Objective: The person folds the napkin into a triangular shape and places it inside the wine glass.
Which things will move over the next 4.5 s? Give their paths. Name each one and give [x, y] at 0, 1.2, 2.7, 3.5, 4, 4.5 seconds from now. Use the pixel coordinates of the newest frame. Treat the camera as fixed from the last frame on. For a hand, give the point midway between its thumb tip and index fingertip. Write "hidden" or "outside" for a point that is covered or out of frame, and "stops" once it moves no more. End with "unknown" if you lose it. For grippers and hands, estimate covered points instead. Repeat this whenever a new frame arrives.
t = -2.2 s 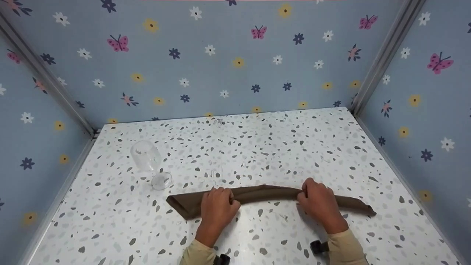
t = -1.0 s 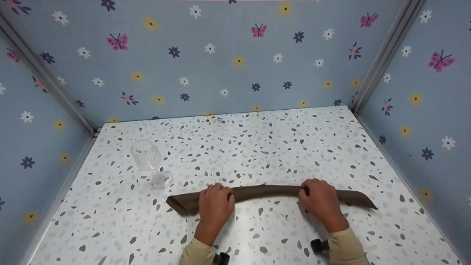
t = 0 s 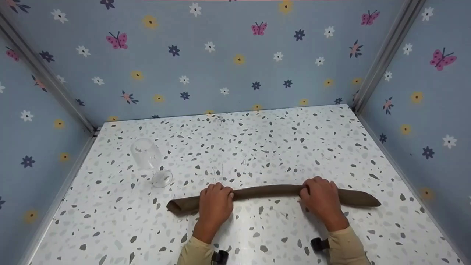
left hand: [227, 189] [235, 187] [249, 187] [253, 186] [256, 188] [258, 191]
right hand: [299, 185] [280, 186] [269, 191] [265, 193] stops

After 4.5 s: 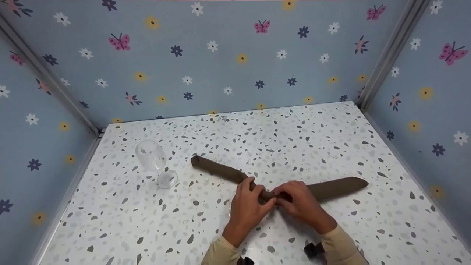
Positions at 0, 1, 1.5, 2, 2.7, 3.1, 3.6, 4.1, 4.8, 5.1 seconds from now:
brown cloth napkin: [271, 196] [265, 188] [265, 183] [267, 181] [272, 180] [276, 173] [275, 174] [280, 178] [286, 177] [288, 176]
left hand: [264, 192] [250, 185] [247, 181] [249, 180] [251, 185] [250, 185] [244, 185] [247, 188] [252, 188] [254, 190]
right hand: [269, 194] [280, 185] [279, 184] [277, 181] [275, 182] [273, 181] [270, 181] [270, 182] [278, 176] [279, 174]

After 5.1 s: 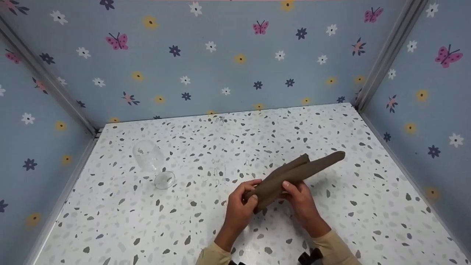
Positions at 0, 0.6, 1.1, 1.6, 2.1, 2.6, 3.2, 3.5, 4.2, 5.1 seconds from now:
brown cloth napkin: [286, 177] [291, 179] [295, 177] [294, 179] [290, 174] [287, 168] [290, 171] [290, 171] [295, 177] [297, 178]

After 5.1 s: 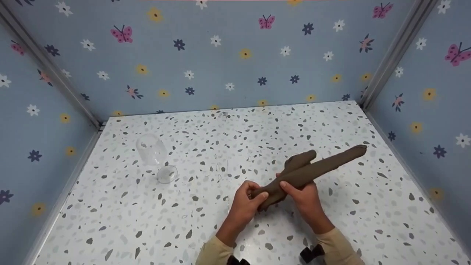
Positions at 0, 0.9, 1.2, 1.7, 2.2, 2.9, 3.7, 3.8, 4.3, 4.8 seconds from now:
brown cloth napkin: [300, 175] [299, 169] [298, 163] [294, 156] [292, 155] [289, 157] stops
left hand: [259, 188] [258, 184] [252, 181] [234, 174] [212, 167] [193, 167] [177, 166] [175, 166] [164, 165] [154, 163]
right hand: [279, 170] [282, 163] [282, 158] [278, 154] [277, 153] [274, 155] stops

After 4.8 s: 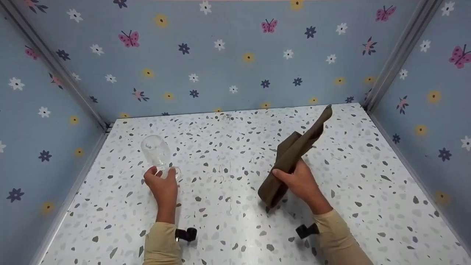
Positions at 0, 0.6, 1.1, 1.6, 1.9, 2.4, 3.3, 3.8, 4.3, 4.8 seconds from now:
clear wine glass: [158, 156] [158, 156] [159, 156] [159, 155] [159, 156] [164, 156] [180, 155] [192, 156] [204, 156] [213, 157]
left hand: [159, 164] [155, 155] [146, 150] [146, 148] [148, 148] [154, 148] [170, 148] [183, 148] [194, 148] [203, 149]

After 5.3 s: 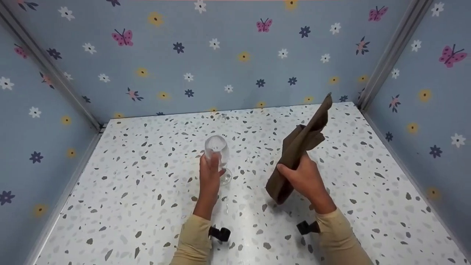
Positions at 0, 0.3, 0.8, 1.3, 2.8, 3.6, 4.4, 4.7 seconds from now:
brown cloth napkin: [297, 149] [298, 149] [301, 148] [298, 149] [305, 144] [311, 140] [315, 133] [313, 130]
clear wine glass: [218, 156] [222, 156] [231, 158] [238, 161] [250, 166] stops
left hand: [208, 148] [213, 148] [221, 149] [228, 153] [241, 158] stops
right hand: [279, 154] [281, 152] [285, 153] [281, 156] [287, 147] [291, 139] [295, 128] [293, 125]

